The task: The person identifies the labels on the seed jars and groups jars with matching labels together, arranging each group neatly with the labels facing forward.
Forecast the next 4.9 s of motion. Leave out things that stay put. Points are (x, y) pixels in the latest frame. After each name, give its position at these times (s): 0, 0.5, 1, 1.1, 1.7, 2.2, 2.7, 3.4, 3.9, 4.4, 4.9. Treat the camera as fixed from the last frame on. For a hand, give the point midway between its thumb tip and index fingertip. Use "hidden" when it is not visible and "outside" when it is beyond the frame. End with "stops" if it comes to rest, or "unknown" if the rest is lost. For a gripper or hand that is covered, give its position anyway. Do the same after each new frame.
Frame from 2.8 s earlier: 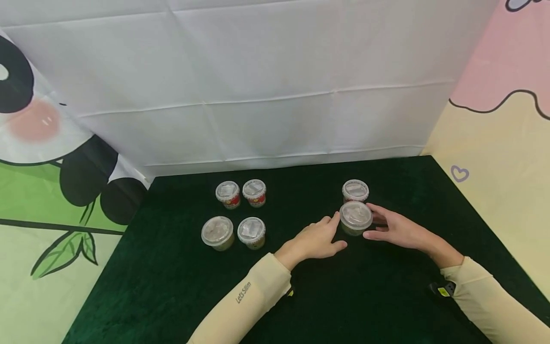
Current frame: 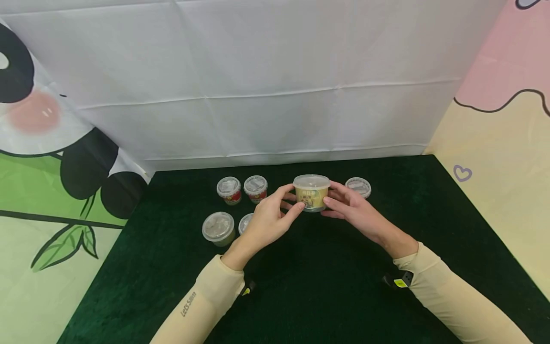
seed jar with yellow label: (311, 193) (308, 195) (305, 198) (305, 198) (304, 197) (303, 198) (302, 198) (299, 199) (294, 201) (292, 202) (290, 205)
left hand: (292, 195) (290, 194) (287, 195) (287, 195) (286, 192) (285, 193) (284, 194) (280, 195) (276, 198) (273, 199) (271, 201)
right hand: (316, 188) (312, 190) (310, 192) (309, 192) (308, 191) (307, 191) (306, 192) (303, 192) (300, 193) (298, 195) (296, 196)

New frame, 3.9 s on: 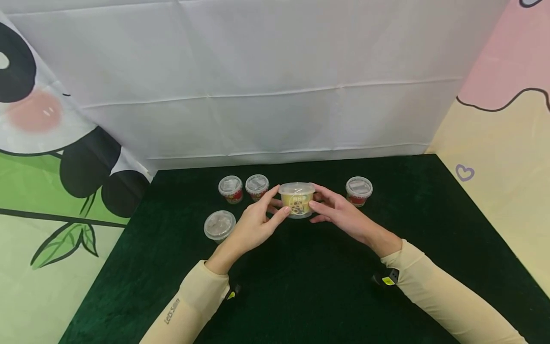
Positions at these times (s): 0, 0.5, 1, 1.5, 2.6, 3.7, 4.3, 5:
seed jar with yellow label: (297, 200) (294, 201) (291, 204) (291, 207) (295, 206) (300, 213) stops
left hand: (278, 197) (275, 198) (273, 200) (273, 205) (278, 209) (284, 215) stops
right hand: (302, 192) (300, 194) (298, 195) (298, 197) (297, 202) (300, 208) stops

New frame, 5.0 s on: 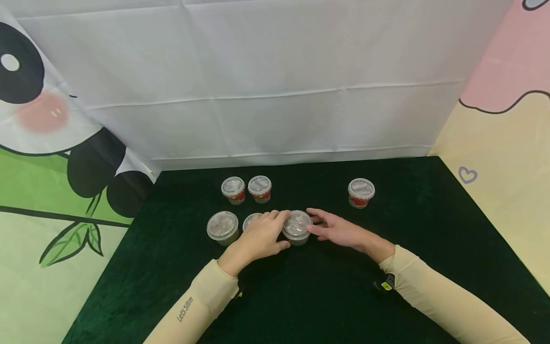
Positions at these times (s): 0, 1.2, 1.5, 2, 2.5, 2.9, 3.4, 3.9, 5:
seed jar with red label: (361, 193) (361, 193) (361, 193) (361, 193) (361, 193) (361, 194) (360, 186) (352, 179) (324, 184)
left hand: (283, 227) (346, 205) (349, 200) (350, 198) (351, 198) (351, 198) (349, 191) (337, 181) (306, 178)
right hand: (300, 217) (365, 177) (363, 180) (361, 186) (361, 187) (361, 188) (360, 182) (354, 173) (326, 177)

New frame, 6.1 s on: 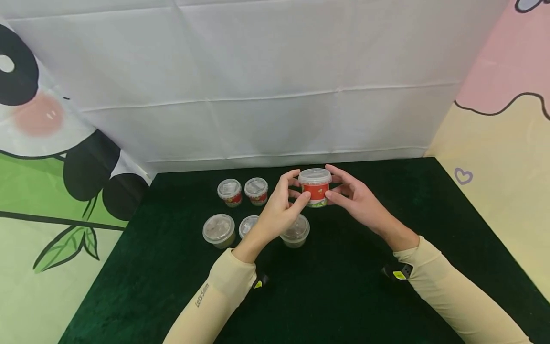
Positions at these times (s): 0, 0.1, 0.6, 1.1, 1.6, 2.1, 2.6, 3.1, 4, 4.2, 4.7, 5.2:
seed jar with red label: (315, 187) (314, 188) (316, 188) (316, 188) (316, 192) (316, 192) (315, 189) (314, 189) (312, 190) (310, 189) (307, 185) (302, 177)
right hand: (317, 180) (318, 180) (319, 179) (317, 180) (315, 183) (318, 181) (318, 180) (317, 180) (315, 180) (314, 179) (311, 176) (306, 166)

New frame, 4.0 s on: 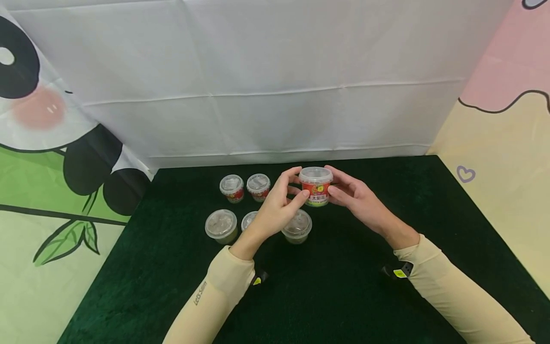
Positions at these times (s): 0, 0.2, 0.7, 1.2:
seed jar with red label: (315, 186) (314, 186) (311, 182) (306, 173)
right hand: (319, 176) (318, 175) (314, 172) (310, 163)

